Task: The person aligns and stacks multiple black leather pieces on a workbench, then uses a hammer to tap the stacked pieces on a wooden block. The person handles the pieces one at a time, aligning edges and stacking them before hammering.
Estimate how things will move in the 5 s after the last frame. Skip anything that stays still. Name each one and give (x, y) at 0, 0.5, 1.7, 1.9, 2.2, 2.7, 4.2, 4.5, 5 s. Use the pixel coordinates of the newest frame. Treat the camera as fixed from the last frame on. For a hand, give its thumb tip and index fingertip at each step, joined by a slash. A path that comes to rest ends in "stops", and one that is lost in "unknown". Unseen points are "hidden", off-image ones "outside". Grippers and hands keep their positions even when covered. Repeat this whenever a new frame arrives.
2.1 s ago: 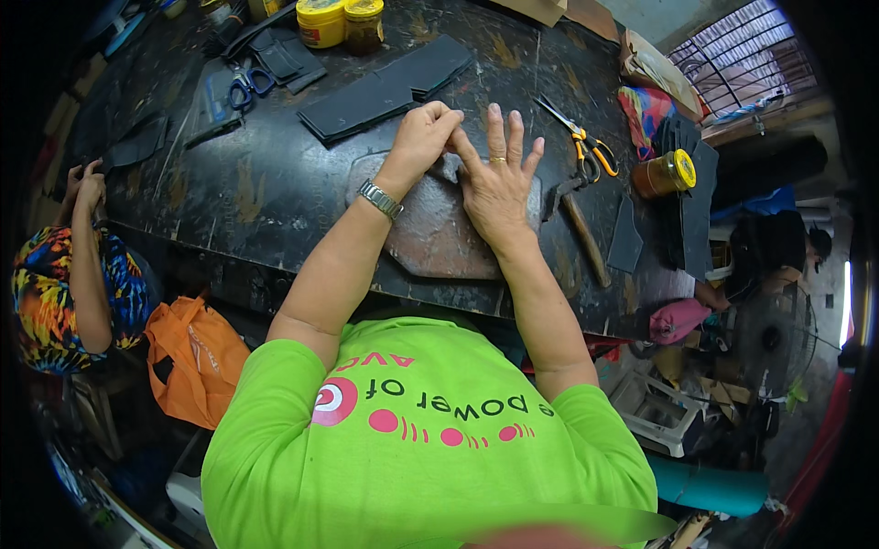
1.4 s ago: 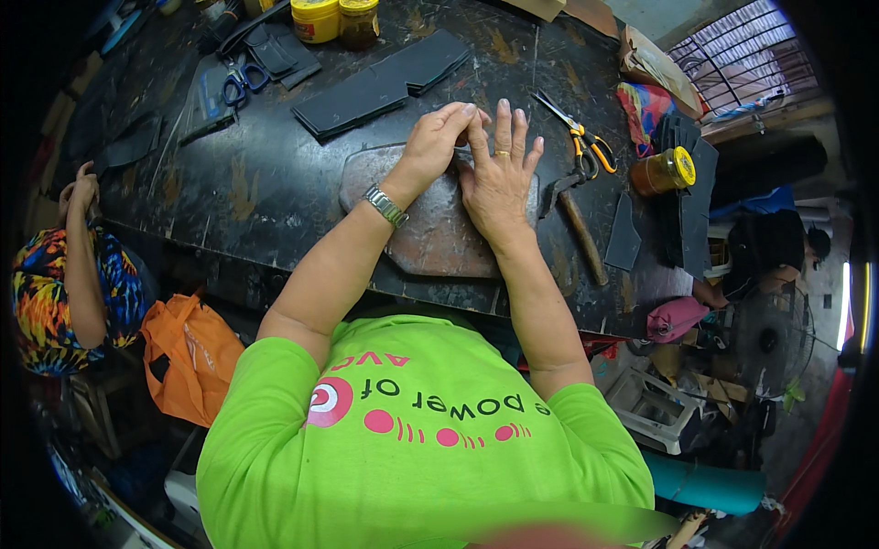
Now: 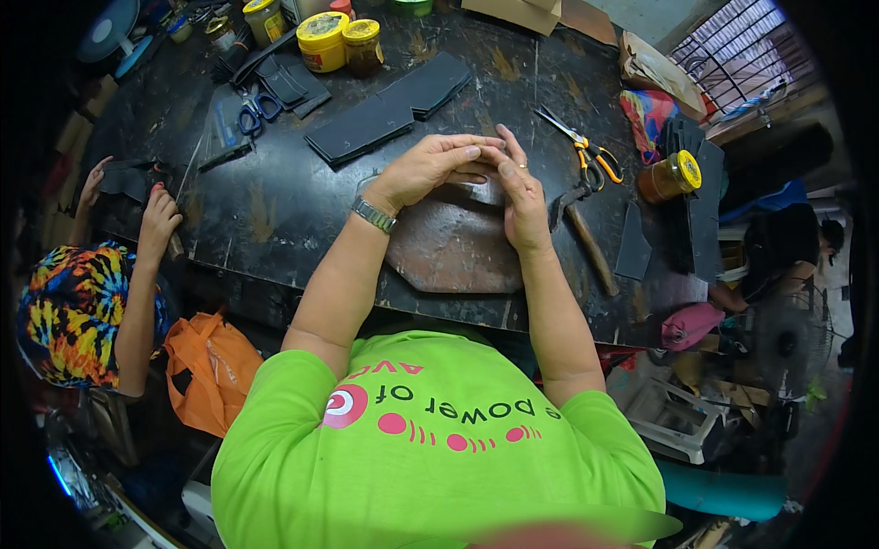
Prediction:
left hand: (474, 146)/(495, 144) (477, 149)/(481, 145) (471, 139)/(476, 138) (478, 144)/(485, 141) (481, 148)/(487, 146) (481, 146)/(477, 148) (479, 163)/(475, 144) (490, 157)/(493, 125) (487, 153)/(488, 145)
right hand: (496, 168)/(482, 146) (507, 162)/(483, 147) (549, 149)/(508, 132) (538, 152)/(494, 136) (540, 152)/(493, 138) (516, 161)/(479, 138) (524, 160)/(482, 154) (531, 159)/(486, 147) (523, 158)/(488, 142)

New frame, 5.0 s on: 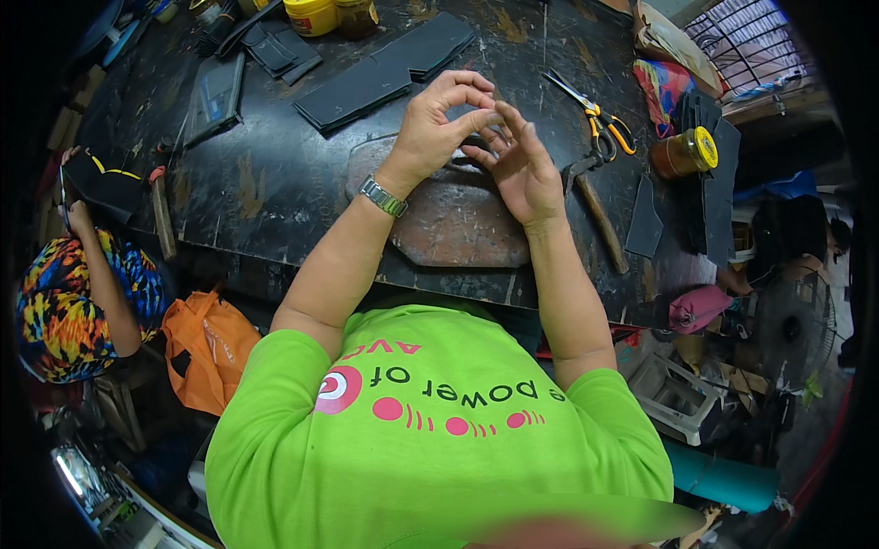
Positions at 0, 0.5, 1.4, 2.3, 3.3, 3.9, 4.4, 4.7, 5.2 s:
left hand: (492, 117)/(493, 108) (495, 124)/(501, 119) (490, 115)/(491, 112) (492, 113)/(493, 108) (489, 114)/(498, 102) (499, 127)/(508, 122) (484, 108)/(489, 103) (483, 103)/(490, 105) (478, 100)/(485, 108)
right hand: (532, 123)/(493, 104) (553, 117)/(503, 100) (547, 118)/(495, 99) (540, 121)/(495, 99) (522, 129)/(493, 101) (553, 121)/(497, 108) (513, 129)/(525, 87) (510, 136)/(490, 98) (502, 136)/(484, 101)

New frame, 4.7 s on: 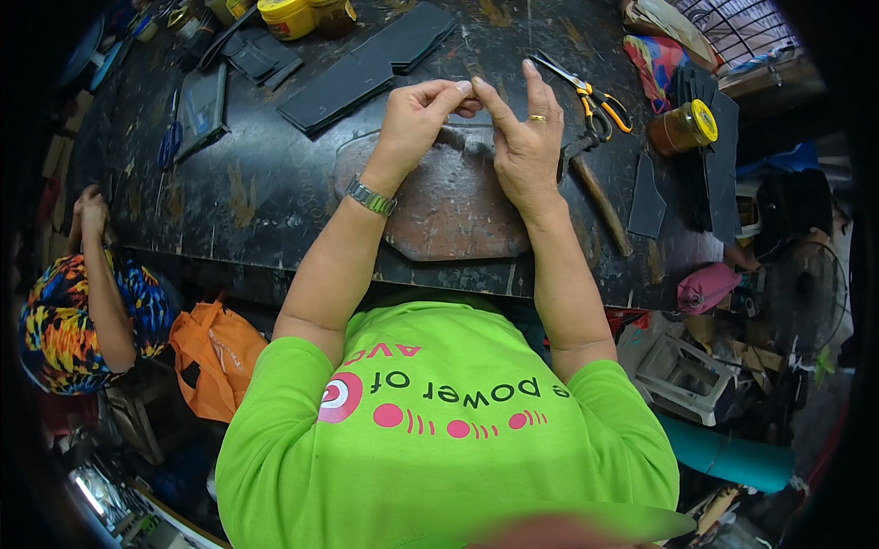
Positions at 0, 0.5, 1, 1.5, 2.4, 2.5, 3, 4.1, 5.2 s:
left hand: (468, 90)/(476, 92) (463, 87)/(471, 95) (458, 83)/(468, 78) (466, 95)/(469, 92) (473, 92)/(495, 108) (477, 94)/(497, 110) (510, 157)/(524, 116) (496, 126)/(493, 117) (477, 98)/(490, 99)
right hand: (500, 121)/(475, 84) (491, 122)/(468, 88) (496, 118)/(484, 90) (480, 130)/(477, 105) (491, 123)/(533, 72) (495, 122)/(529, 73) (525, 109)/(548, 74) (501, 119)/(518, 83) (561, 94)/(480, 82)

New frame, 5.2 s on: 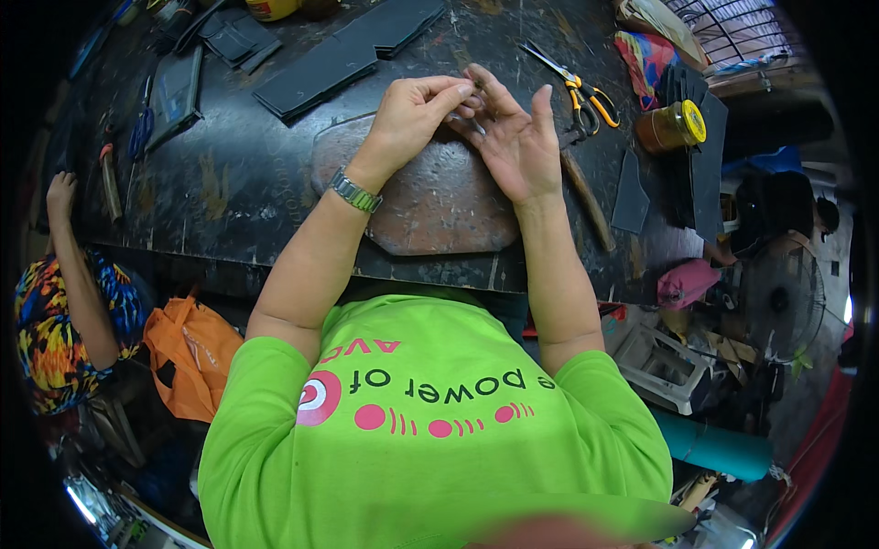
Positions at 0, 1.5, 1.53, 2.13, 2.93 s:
left hand: (466, 87)/(478, 88) (466, 103)/(472, 103) (466, 104)/(472, 104) (474, 94)/(487, 90) (471, 94)/(474, 96)
right hand: (554, 87)/(469, 70) (539, 93)/(467, 87) (538, 93)/(466, 87) (590, 98)/(534, 69) (538, 101)/(471, 73)

